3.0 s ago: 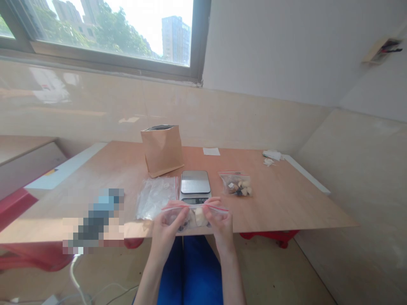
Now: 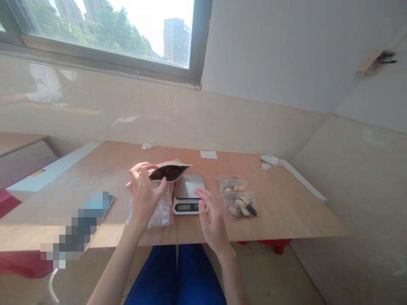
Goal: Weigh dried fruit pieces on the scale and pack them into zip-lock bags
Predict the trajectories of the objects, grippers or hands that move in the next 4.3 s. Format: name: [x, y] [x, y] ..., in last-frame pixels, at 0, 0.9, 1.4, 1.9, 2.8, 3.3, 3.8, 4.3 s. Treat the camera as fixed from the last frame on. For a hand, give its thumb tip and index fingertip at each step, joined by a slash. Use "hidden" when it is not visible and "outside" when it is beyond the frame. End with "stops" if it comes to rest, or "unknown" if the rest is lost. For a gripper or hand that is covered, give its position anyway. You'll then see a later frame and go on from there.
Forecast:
handful of dark dried fruit pieces: hidden hidden hidden [164, 190] [186, 188] [193, 177] [187, 187] [192, 184]
left hand: [165, 177]/[159, 168] [160, 195]/[168, 187] [158, 191]/[165, 185] [155, 183]/[161, 177] [153, 175]/[156, 170] [152, 178]/[157, 171] stops
right hand: [205, 201]/[197, 190] [148, 178]/[149, 171] [162, 192]/[159, 179] [164, 195]/[164, 181] [189, 190]/[186, 176] [192, 177]/[194, 169] [190, 185]/[190, 174] [201, 181]/[196, 178]

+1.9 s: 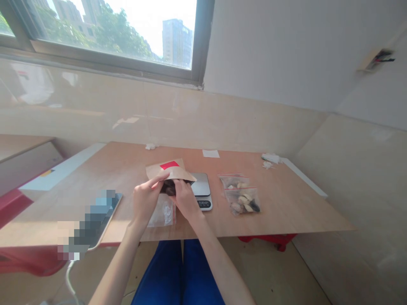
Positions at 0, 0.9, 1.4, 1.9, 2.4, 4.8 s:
handful of dark dried fruit pieces: [169, 187] [190, 185] [197, 175] [191, 184] [196, 182] [194, 183]
left hand: [162, 180]/[167, 174] [158, 173]/[161, 168] [158, 175]/[162, 169] [157, 175]/[160, 170] [157, 176]/[161, 170] [153, 183]/[158, 176]
right hand: [170, 192]/[169, 178] [193, 187]/[190, 173] [196, 174]/[198, 167] [194, 182]/[193, 172] [204, 178]/[200, 175] [159, 182]/[157, 179]

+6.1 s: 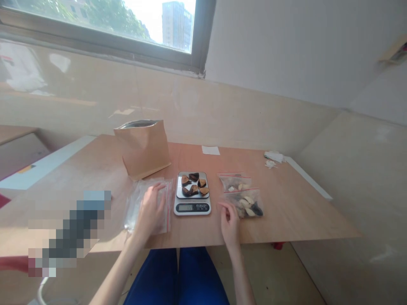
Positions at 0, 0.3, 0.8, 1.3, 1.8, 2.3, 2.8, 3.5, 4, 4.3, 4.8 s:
brown kraft paper pouch: [144, 149] [144, 149] [144, 149] [144, 149] [144, 149] [144, 149] [160, 169] [158, 181] stops
curled dried fruit piece: [204, 191] [204, 191] [204, 191] [203, 192] [212, 193] [215, 196] stops
dark dried fruit piece: hidden hidden hidden hidden hidden hidden hidden hidden hidden [167, 206] [208, 199]
left hand: [163, 194]/[165, 187] [167, 201]/[167, 192] [167, 202]/[167, 190] [167, 200]/[168, 191] [161, 202]/[162, 203] [135, 128]/[127, 119] [143, 174]/[144, 169] [144, 205]/[146, 194] [143, 202]/[144, 191] [145, 202]/[146, 191] [139, 195]/[139, 187]
right hand: [224, 207]/[218, 204] [222, 209]/[215, 208] [221, 211]/[213, 210] [209, 196]/[204, 191] [216, 202]/[212, 193] [226, 208]/[223, 201] [208, 190]/[206, 180] [148, 191]/[146, 182] [155, 197]/[149, 186] [173, 207]/[165, 202] [214, 202]/[212, 200]

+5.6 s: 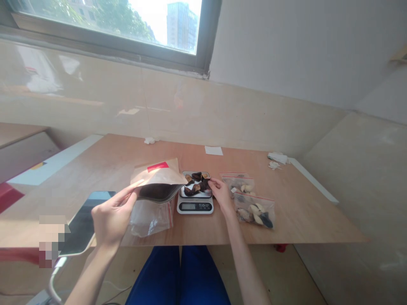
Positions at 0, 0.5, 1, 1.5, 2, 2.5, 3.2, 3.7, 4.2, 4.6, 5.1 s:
brown kraft paper pouch: [158, 180] [155, 159] [152, 149] stops
clear zip-lock bag with red seal: hidden hidden hidden hidden hidden hidden [159, 224] [159, 193] [171, 182] [177, 186] [177, 188]
dark dried fruit piece: [204, 185] [211, 193] [211, 192] [206, 190] [206, 190] [206, 190] [206, 190] [206, 190] hidden hidden hidden
left hand: [137, 187]/[138, 182] [134, 149]/[129, 141] [152, 183]/[156, 179] [165, 203]/[166, 195] [167, 203]/[167, 196] [167, 203]/[164, 203] [169, 208]/[166, 217] [142, 185]/[143, 196] [161, 172]/[163, 179] [165, 176]/[165, 183] [171, 176]/[169, 183]
right hand: [208, 180]/[207, 179] [213, 190]/[216, 190] [215, 189]/[213, 189] [214, 186]/[212, 185] [225, 203]/[220, 201] [218, 197]/[214, 192] [177, 208]/[175, 208] [198, 198]/[192, 196] [202, 190]/[198, 185] [208, 185]/[205, 184] [187, 167]/[187, 164]

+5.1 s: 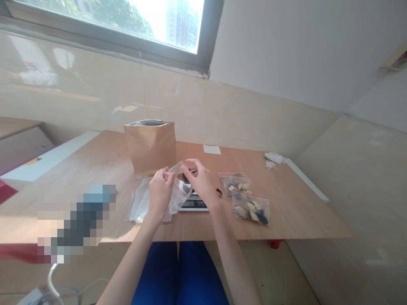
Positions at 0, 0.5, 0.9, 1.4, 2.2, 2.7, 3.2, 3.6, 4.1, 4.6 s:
clear zip-lock bag with red seal: [177, 186] [168, 184] [169, 185] [170, 188] [168, 191] [169, 195] [178, 196] [187, 200] [189, 199] [193, 209]
handful of dark dried fruit pieces: [190, 178] [192, 180] [194, 179] [175, 188] [168, 192] [172, 194] [179, 194] [187, 204] [188, 205] [197, 213]
left hand: [171, 174]/[169, 181] [155, 176]/[155, 186] [154, 178]/[161, 182] [159, 179]/[164, 178] [151, 181]/[159, 184] [157, 182]/[163, 185] [158, 197]/[165, 197] [167, 189]/[166, 179] [167, 189]/[166, 193] [172, 194]/[176, 200]
right hand: [187, 165]/[187, 162] [183, 187]/[183, 175] [188, 182]/[187, 180] [170, 177]/[172, 172] [194, 173]/[190, 170] [164, 182]/[167, 174] [172, 204]/[190, 180] [197, 196]/[198, 199] [216, 182]/[201, 188] [213, 186]/[207, 200]

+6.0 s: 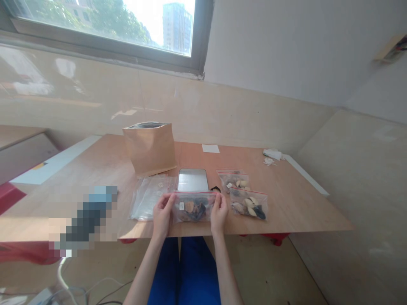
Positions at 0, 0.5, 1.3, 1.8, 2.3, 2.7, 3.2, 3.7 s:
clear zip-lock bag with red seal: [193, 208] [193, 208] [193, 212] [192, 214] [191, 215] [192, 217] stops
handful of dark dried fruit pieces: [192, 209] [193, 209] [193, 213] [191, 216] [190, 218] [192, 220] [191, 222] [192, 224]
left hand: [175, 195]/[176, 196] [175, 196]/[176, 196] [177, 204]/[177, 203] [179, 206]/[179, 202] [177, 206]/[179, 205] [183, 209]/[185, 205] stops
right hand: [219, 194]/[213, 196] [220, 194]/[213, 198] [216, 202]/[214, 202] [209, 205]/[205, 203] [209, 205]/[207, 204] [205, 208]/[202, 199] [204, 208]/[201, 207] [206, 206]/[203, 206]

